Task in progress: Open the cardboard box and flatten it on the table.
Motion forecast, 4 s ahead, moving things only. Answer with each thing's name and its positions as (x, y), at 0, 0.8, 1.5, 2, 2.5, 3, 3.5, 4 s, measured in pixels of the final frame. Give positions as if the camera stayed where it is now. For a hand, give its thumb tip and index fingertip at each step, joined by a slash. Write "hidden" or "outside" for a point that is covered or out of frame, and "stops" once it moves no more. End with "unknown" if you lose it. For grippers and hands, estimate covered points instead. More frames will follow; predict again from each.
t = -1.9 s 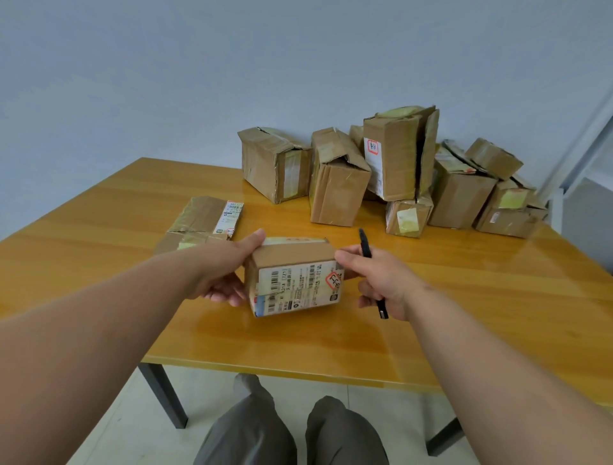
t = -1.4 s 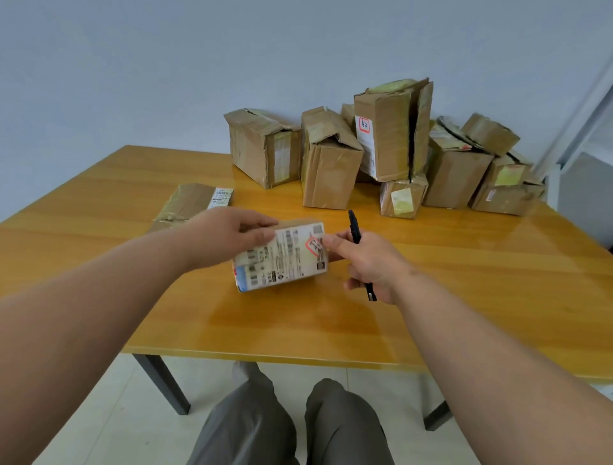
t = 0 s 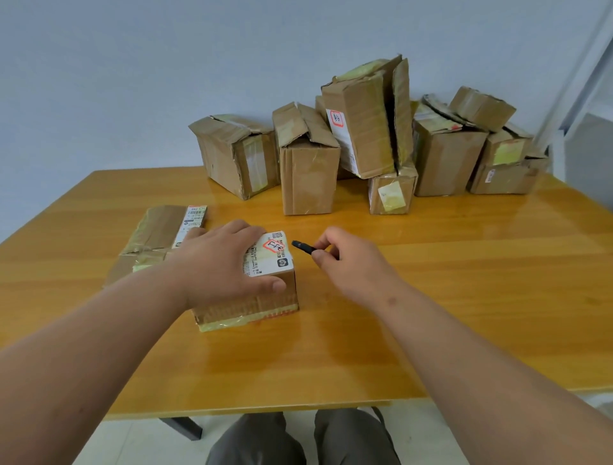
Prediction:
black pen-style cutter: (312, 251) (308, 250) (309, 251) (318, 264) (320, 263) (315, 259) (318, 266) (324, 271)
right hand: (312, 247)/(311, 250) (308, 246)/(308, 255) (304, 250)/(303, 263) (306, 250)/(307, 261) (306, 246)/(304, 256) (309, 249)/(305, 257) (307, 250)/(305, 261) (309, 259)/(313, 269)

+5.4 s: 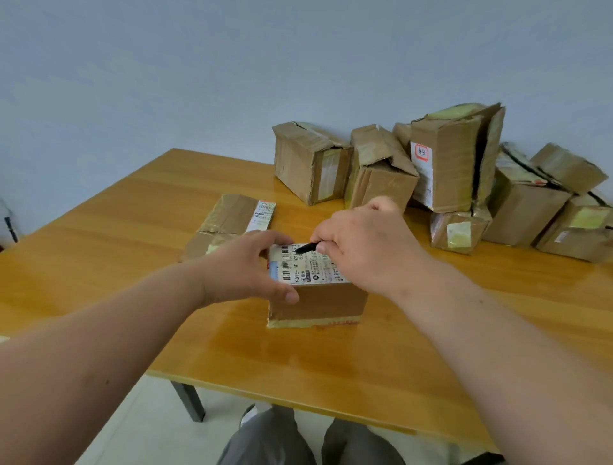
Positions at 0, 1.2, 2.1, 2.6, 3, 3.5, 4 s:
small cardboard box with white barcode label: (317, 286) (318, 289) (321, 289) (321, 290) (318, 280) (337, 290) (365, 298)
black pen-style cutter: (311, 246) (311, 257) (367, 259) (427, 280) (366, 249) (380, 264) (423, 275)
left hand: (301, 298)/(300, 241) (298, 300)/(298, 244) (301, 300)/(302, 242) (306, 303)/(301, 245) (332, 296)/(288, 240) (322, 315)/(317, 258) (389, 312)/(370, 252)
right hand: (316, 230)/(307, 237) (312, 242)/(309, 252) (372, 243)/(368, 254) (430, 266)/(429, 278) (366, 246)/(364, 253) (366, 240)/(363, 244) (426, 271)/(419, 279)

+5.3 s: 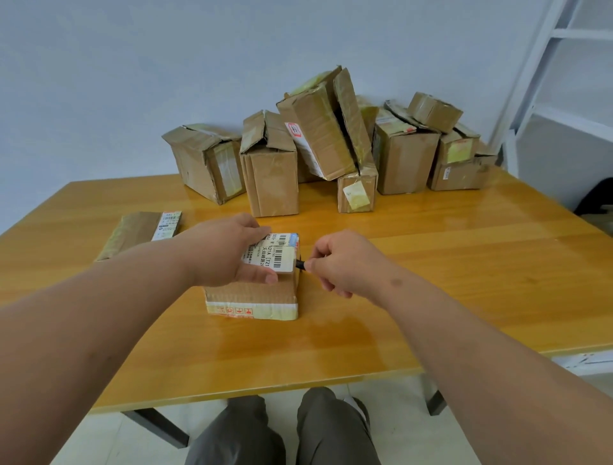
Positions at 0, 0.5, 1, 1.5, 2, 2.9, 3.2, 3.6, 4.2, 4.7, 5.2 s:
small cardboard box with white barcode label: (253, 274) (248, 279) (245, 282) (243, 282) (242, 283) (235, 279) (237, 279) (239, 283) (237, 272) (224, 244) (213, 279)
black pen-style cutter: (304, 266) (305, 236) (285, 247) (282, 243) (284, 239) (279, 231) (264, 228) (264, 224) (308, 242) (281, 217) (256, 265)
left hand: (282, 278)/(276, 224) (250, 286)/(266, 232) (247, 285)/(250, 244) (240, 276)/(245, 238) (239, 283)/(238, 242) (229, 247)/(218, 270) (240, 268)/(206, 223) (233, 266)/(200, 227) (211, 249)/(187, 207) (174, 246)/(173, 218) (160, 300)/(178, 274)
right hand: (308, 264)/(310, 274) (311, 231)/(305, 244) (292, 242)/(288, 254) (278, 246)/(294, 267) (268, 268)/(281, 248) (247, 256)/(282, 235) (234, 259)/(274, 233) (248, 253)/(269, 246) (287, 227)/(281, 237) (270, 224)/(262, 228) (252, 274)/(238, 274)

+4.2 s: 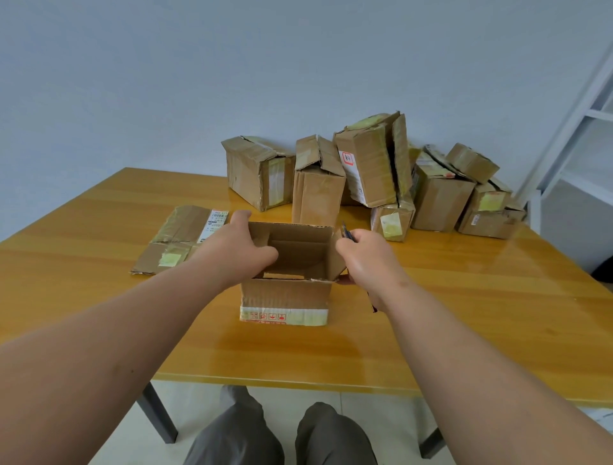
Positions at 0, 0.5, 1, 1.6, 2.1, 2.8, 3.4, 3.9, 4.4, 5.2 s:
small cardboard box with white barcode label: (289, 274) (284, 247) (266, 277) (275, 290) (278, 290) (284, 302) (279, 310) stops
black pen-style cutter: (357, 259) (340, 233) (311, 271) (306, 296) (307, 302) (314, 276) (311, 291) (287, 304) (290, 318) (294, 308)
left hand: (271, 250)/(253, 210) (238, 242)/(240, 217) (214, 287)/(232, 267) (247, 306)/(273, 275) (279, 313)/(274, 284) (267, 317)/(276, 285) (279, 308)/(271, 283) (279, 302)/(268, 271) (278, 304)/(269, 272) (279, 325)/(273, 288)
right hand: (341, 242)/(333, 250) (331, 237)/(321, 239) (306, 278)/(292, 276) (299, 304)/(292, 273) (294, 312)/(289, 288) (293, 308)/(319, 290) (297, 304)/(315, 300) (291, 297)/(284, 266) (297, 307)/(284, 275) (300, 311)/(294, 292)

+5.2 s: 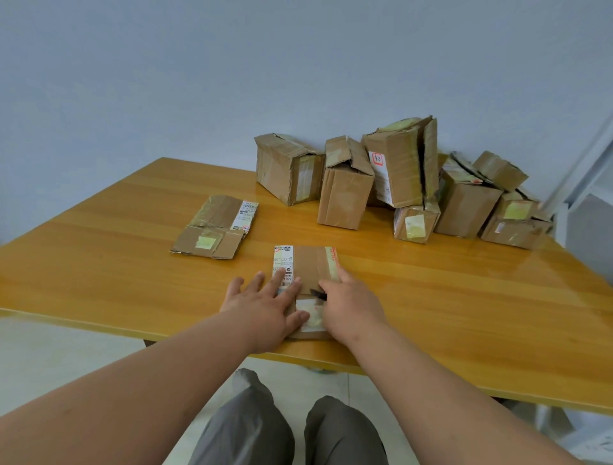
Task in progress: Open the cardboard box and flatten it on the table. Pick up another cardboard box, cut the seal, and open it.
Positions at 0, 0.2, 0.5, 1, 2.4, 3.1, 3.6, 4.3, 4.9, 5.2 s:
small cardboard box with white barcode label: (306, 292) (310, 295) (308, 302) (289, 260) (229, 232) (231, 216) (222, 210) stops
black pen-style cutter: (321, 295) (330, 273) (335, 273) (339, 269) (247, 236) (270, 220) (370, 199) (429, 188) (472, 224) (458, 264)
larger cardboard box with yellow tape and red-marked label: (400, 162) (400, 162) (400, 162) (400, 162) (400, 162) (400, 162) (400, 162) (407, 162) (426, 168) (393, 215)
left hand: (308, 309)/(301, 276) (304, 312)/(300, 276) (297, 317)/(297, 276) (260, 271)/(268, 235) (227, 255)/(216, 215) (248, 245)/(236, 202) (301, 207)/(296, 178) (403, 149)/(390, 122) (421, 155)/(403, 137) (375, 194)/(357, 176)
right hand: (327, 298)/(320, 281) (335, 286)/(332, 280) (339, 286)/(335, 285) (322, 242)/(318, 237) (229, 233)/(244, 218) (262, 219)/(272, 217) (363, 197)/(367, 200) (414, 190)/(434, 172) (450, 207)/(466, 179) (436, 251)/(434, 226)

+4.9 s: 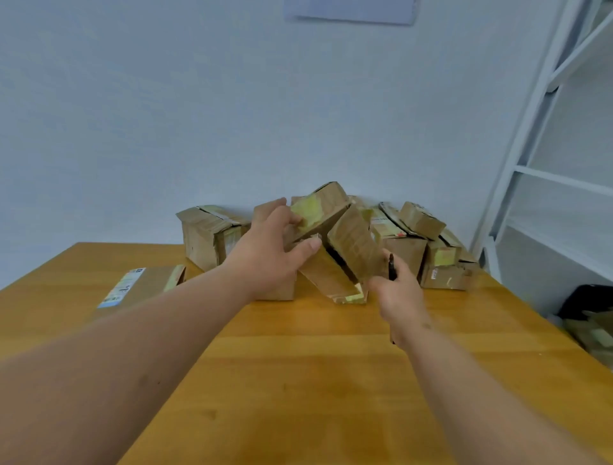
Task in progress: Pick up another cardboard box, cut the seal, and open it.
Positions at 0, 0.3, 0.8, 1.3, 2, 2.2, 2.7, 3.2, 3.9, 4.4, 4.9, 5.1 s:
black pen-style cutter: (392, 292) (382, 346) (358, 373) (349, 382) (330, 369) (333, 378) (312, 357) (310, 355) (310, 361) (310, 374) (323, 357) (292, 371)
larger cardboard box with yellow tape and red-marked label: (334, 243) (301, 304) (268, 363) (247, 364) (234, 380) (237, 382) (240, 383) (240, 383) (239, 383) (239, 383) (232, 383) (227, 380)
left hand: (319, 237)/(302, 216) (258, 302)/(253, 268) (202, 362)/(212, 326) (204, 377)/(210, 331) (279, 395)/(275, 322) (278, 396)/(274, 323) (278, 397)/(276, 322) (279, 396)/(276, 322) (281, 396)/(275, 322) (281, 399)/(274, 322) (273, 386)/(263, 327) (237, 381)/(241, 339)
right hand: (368, 278)/(379, 245) (358, 333)/(351, 305) (322, 349)/(324, 330) (313, 364)/(309, 347) (307, 373)/(309, 359) (322, 367)/(316, 358) (308, 359)/(306, 357) (309, 358)/(304, 355) (311, 364)/(307, 363) (312, 381)/(307, 380) (323, 364)/(319, 360) (291, 378)/(288, 374)

